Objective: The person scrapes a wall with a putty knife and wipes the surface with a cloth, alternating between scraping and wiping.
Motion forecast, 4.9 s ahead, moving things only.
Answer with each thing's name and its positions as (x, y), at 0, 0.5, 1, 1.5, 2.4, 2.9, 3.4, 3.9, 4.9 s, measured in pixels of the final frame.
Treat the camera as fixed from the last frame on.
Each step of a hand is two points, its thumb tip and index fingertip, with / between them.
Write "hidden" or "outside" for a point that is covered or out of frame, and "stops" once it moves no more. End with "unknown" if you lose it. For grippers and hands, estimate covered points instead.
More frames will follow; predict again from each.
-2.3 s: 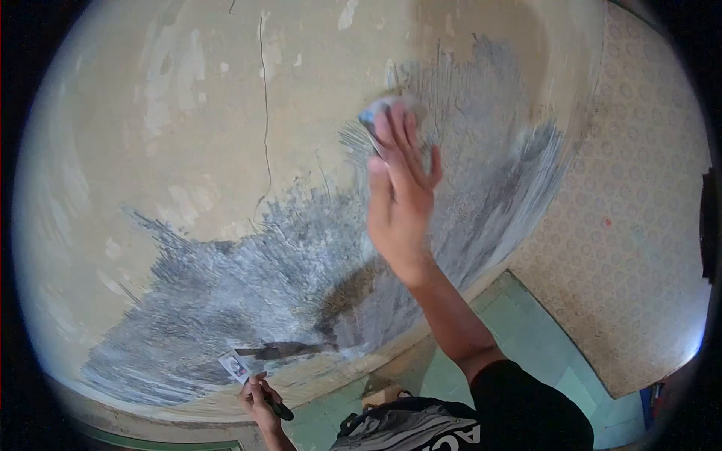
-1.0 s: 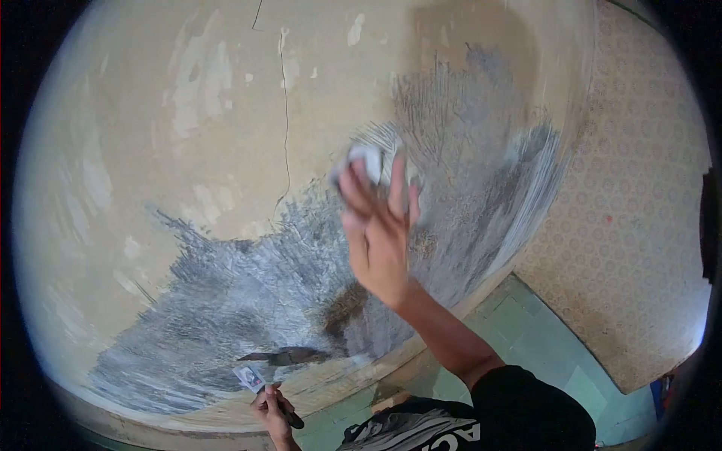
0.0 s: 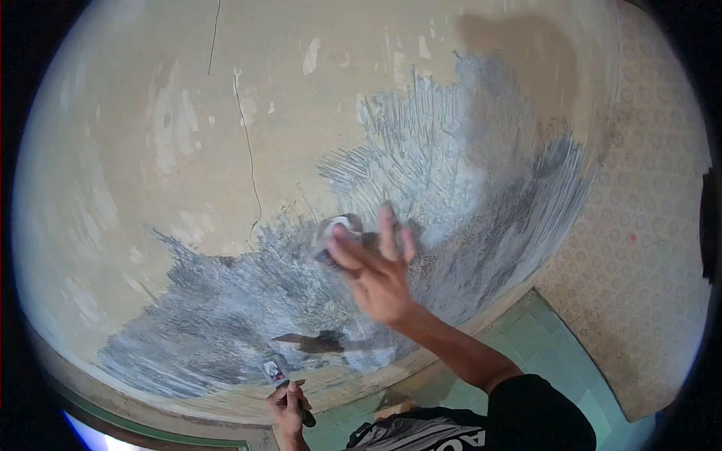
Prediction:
putty knife with green and black handle: (287, 388) (319, 390) (373, 356) (404, 326) (356, 330) (362, 320) (395, 259) (395, 251) (401, 244)
small folded whitish cloth: (336, 237) (361, 356) (401, 355) (415, 378) (374, 364) (352, 356) (384, 297) (383, 276) hidden
left hand: (290, 383)/(303, 395) (330, 386)/(336, 381) (390, 357)/(383, 336) (425, 335)/(423, 308) (400, 370)/(369, 331) (358, 367)/(357, 354) (370, 290)/(407, 241) (370, 262)/(396, 220) (372, 265)/(409, 213)
right hand: (343, 267)/(327, 242) (371, 361)/(360, 340) (411, 361)/(400, 355) (420, 358)/(411, 349) (380, 359)/(375, 332) (384, 349)/(379, 320) (404, 298)/(407, 262) (399, 286)/(401, 248) (413, 275)/(413, 234)

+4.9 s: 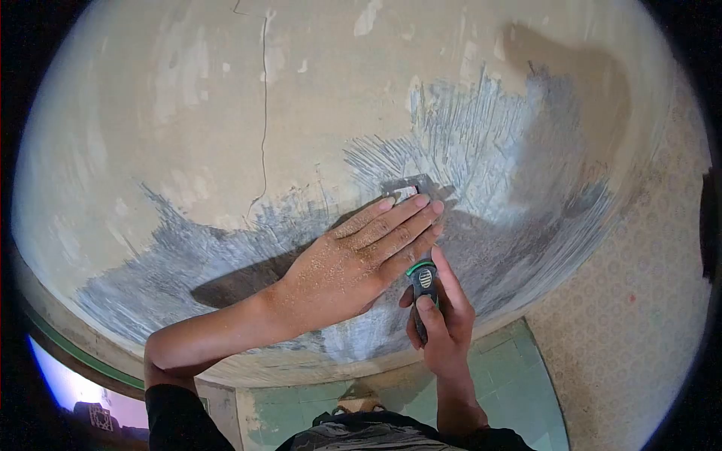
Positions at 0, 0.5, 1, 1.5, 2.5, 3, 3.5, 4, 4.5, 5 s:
putty knife with green and black handle: (419, 260) (423, 260) (431, 258) (421, 261) (420, 258) (424, 249) (426, 244) (422, 244) (421, 248) (418, 259)
left hand: (380, 274)/(437, 229) (435, 264)/(468, 245) (436, 272)/(438, 258) (422, 270)/(421, 258) (421, 275)/(423, 259) (425, 261)/(423, 246) (422, 254)/(424, 238) (419, 256)/(419, 238) (420, 262)/(418, 242) (418, 269)/(414, 253)
right hand: (422, 297)/(433, 250) (428, 302)/(435, 263) (519, 340)/(455, 294) (499, 340)/(449, 298) (493, 357)/(415, 340) (457, 337)/(429, 343) (439, 333)/(435, 336) (422, 329)/(428, 335) (427, 332)/(434, 338) (416, 343)/(425, 346)

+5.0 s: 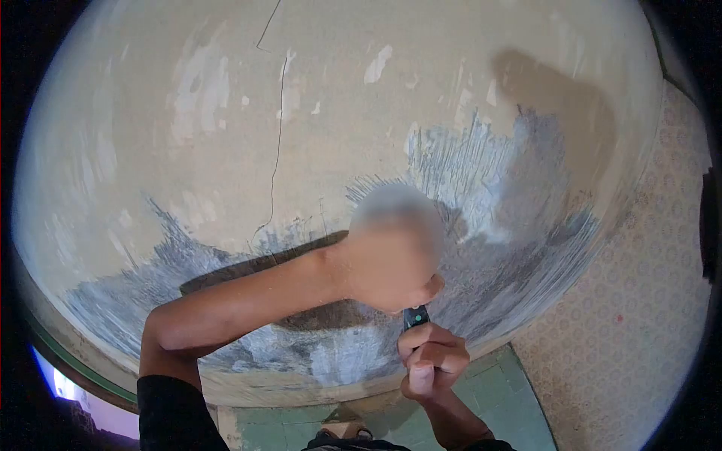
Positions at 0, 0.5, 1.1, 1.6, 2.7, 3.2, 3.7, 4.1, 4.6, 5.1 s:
putty knife with green and black handle: (408, 286) (402, 290) (396, 280) (395, 277) (399, 272) (407, 272) (414, 272) (418, 277) (427, 271) (439, 262)
left hand: (408, 296)/(405, 281) (404, 299)/(402, 285) (391, 289)/(395, 275) (391, 291)/(392, 274) (389, 286)/(392, 269) (395, 285)/(401, 269) (399, 290)/(408, 271) (406, 288)/(414, 271) (409, 283)/(419, 266) (429, 277)/(434, 259)
right hand: (408, 361)/(414, 365) (407, 369)/(411, 368) (402, 370)/(403, 367) (403, 367)/(406, 370) (396, 357)/(408, 364) (408, 354)/(416, 361) (430, 363)/(428, 365) (418, 353)/(427, 353) (423, 344)/(437, 353) (435, 341)/(452, 350)

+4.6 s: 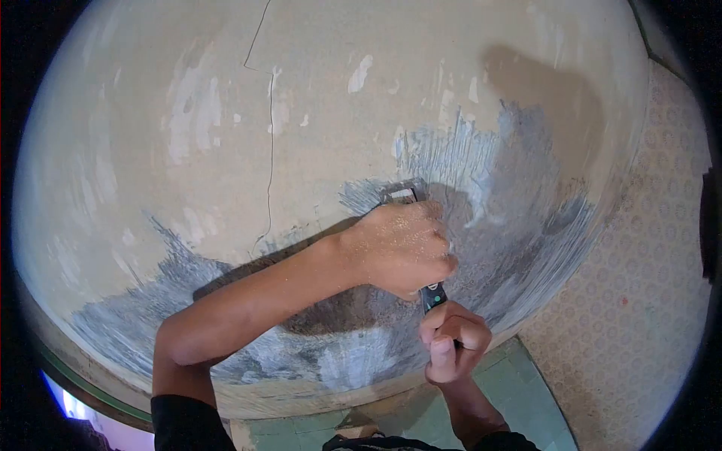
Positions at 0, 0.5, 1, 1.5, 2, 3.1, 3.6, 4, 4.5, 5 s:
putty knife with green and black handle: (423, 268) (435, 259) (437, 251) (445, 249) (452, 260) (444, 264) (435, 261) (431, 251) (420, 256) (413, 261)
left hand: (407, 282)/(416, 265) (426, 274)/(430, 256) (429, 271)/(432, 255) (435, 271)/(443, 253) (439, 272)/(446, 257) (438, 273)/(441, 262) (430, 272)/(431, 257) (424, 270)/(428, 252) (416, 272)/(415, 252) (413, 274)/(413, 256)
right hand: (424, 339)/(439, 347) (435, 335)/(453, 343) (435, 328)/(460, 337) (447, 323)/(473, 335) (455, 328)/(468, 335) (439, 326)/(463, 337) (425, 320)/(454, 333) (429, 323)/(456, 340) (407, 332)/(443, 338) (395, 341)/(437, 346)

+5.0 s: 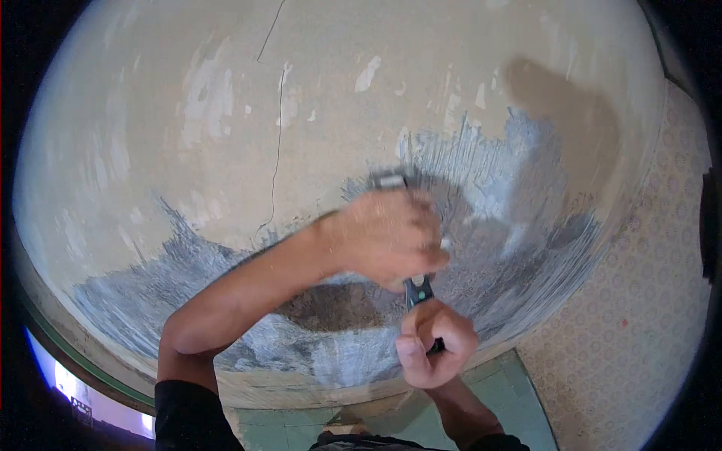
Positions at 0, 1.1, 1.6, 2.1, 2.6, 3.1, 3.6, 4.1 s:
putty knife with green and black handle: (410, 260) (398, 257) (388, 264) (379, 271) (379, 249) (373, 253) (370, 272) (364, 262)
left hand: (410, 274)/(411, 256) (389, 278)/(396, 258) (384, 284)/(389, 265) (380, 283)/(380, 266) (382, 269)/(379, 248) (373, 275)/(372, 255) (373, 286)/(369, 268) (367, 293)/(364, 271)
right hand: (383, 337)/(425, 347) (381, 339)/(419, 348) (364, 344)/(401, 352) (351, 340)/(392, 350) (348, 335)/(391, 344) (349, 337)/(389, 343) (342, 348)/(386, 358) (342, 336)/(380, 353)

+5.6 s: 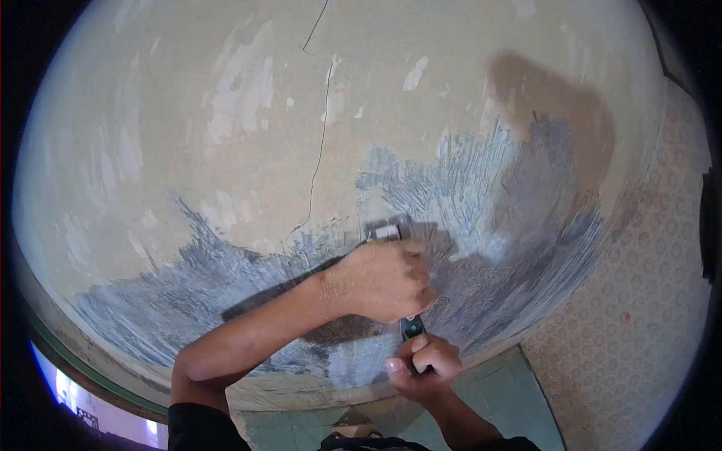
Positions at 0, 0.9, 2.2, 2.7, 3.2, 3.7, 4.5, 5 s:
putty knife with green and black handle: (404, 299) (426, 366) (409, 360) (421, 351) (427, 350) (427, 349) (408, 343) (376, 352)
left hand: (408, 302)/(402, 289) (335, 390)/(330, 371) (266, 426)/(270, 428) (268, 449)/outside outside outside outside (281, 403)/(259, 381)
right hand: (382, 362)/(417, 365) (422, 391)/(440, 368) (416, 380)/(420, 366) (428, 371)/(432, 355) (430, 371)/(435, 356) (432, 369)/(436, 355) (413, 367)/(420, 351) (380, 376)/(388, 357)

